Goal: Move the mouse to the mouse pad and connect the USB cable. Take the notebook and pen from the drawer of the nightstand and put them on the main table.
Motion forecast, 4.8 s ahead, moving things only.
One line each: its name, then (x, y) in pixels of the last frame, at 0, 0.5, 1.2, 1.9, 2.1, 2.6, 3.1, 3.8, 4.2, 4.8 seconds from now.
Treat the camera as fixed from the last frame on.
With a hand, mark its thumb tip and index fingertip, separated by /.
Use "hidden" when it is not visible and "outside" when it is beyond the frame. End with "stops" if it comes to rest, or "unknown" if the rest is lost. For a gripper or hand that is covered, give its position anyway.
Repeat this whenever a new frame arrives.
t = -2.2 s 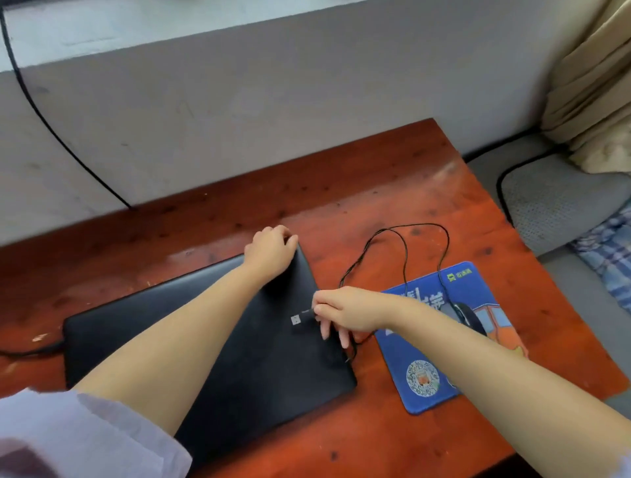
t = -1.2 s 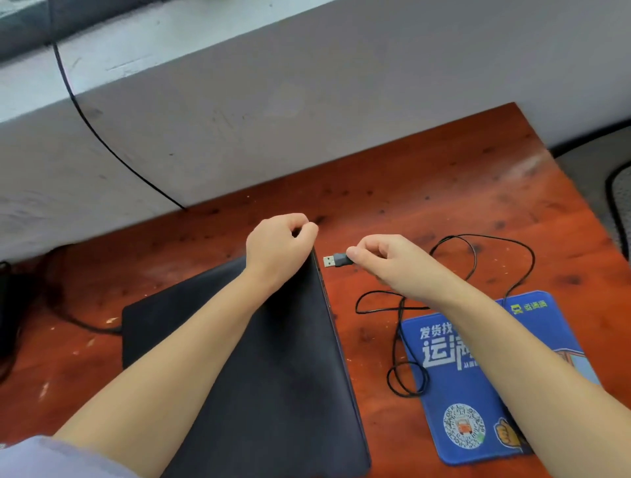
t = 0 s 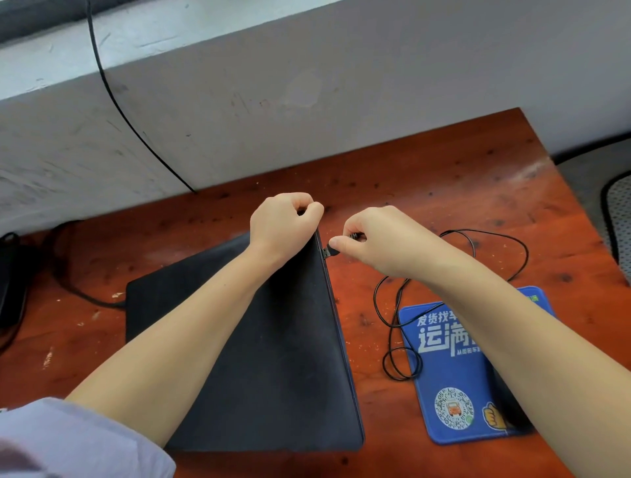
black mouse cable with USB plug: (333, 250) (327, 251) (344, 255) (354, 260) stops
left hand: (310, 206)/(303, 225) (310, 205)/(298, 223) (330, 226)/(323, 232) (313, 248)/(306, 232) (358, 282)/(356, 266) outside outside outside outside outside
right hand: (329, 233)/(353, 248) (323, 240)/(341, 258) (347, 253)/(343, 245) (377, 243)/(377, 226) (441, 299)/(439, 278) outside outside outside outside outside

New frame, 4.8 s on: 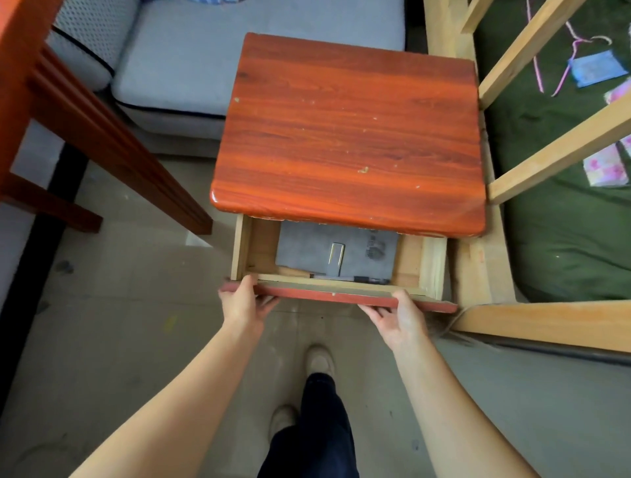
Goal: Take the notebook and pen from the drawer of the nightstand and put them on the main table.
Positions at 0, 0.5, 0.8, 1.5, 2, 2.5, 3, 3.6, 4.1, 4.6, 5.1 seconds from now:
gray ring-binder notebook: (337, 250) (337, 250) (337, 250) (335, 250) (352, 267) (287, 361) hidden hidden hidden hidden hidden
silver and black pen: (350, 279) (350, 279) (350, 279) (343, 276) (401, 281) (398, 333) hidden hidden outside hidden hidden
left hand: (256, 280)/(242, 275) (262, 297)/(257, 298) (261, 282)/(236, 251) (299, 231)/(290, 234) (308, 240)/(303, 245) (243, 339)/(258, 327) unknown
right hand: (383, 290)/(384, 286) (380, 305)/(379, 300) (357, 298)/(349, 312) (344, 276)/(342, 277) (392, 285)/(396, 299) (354, 295)/(374, 318) unknown

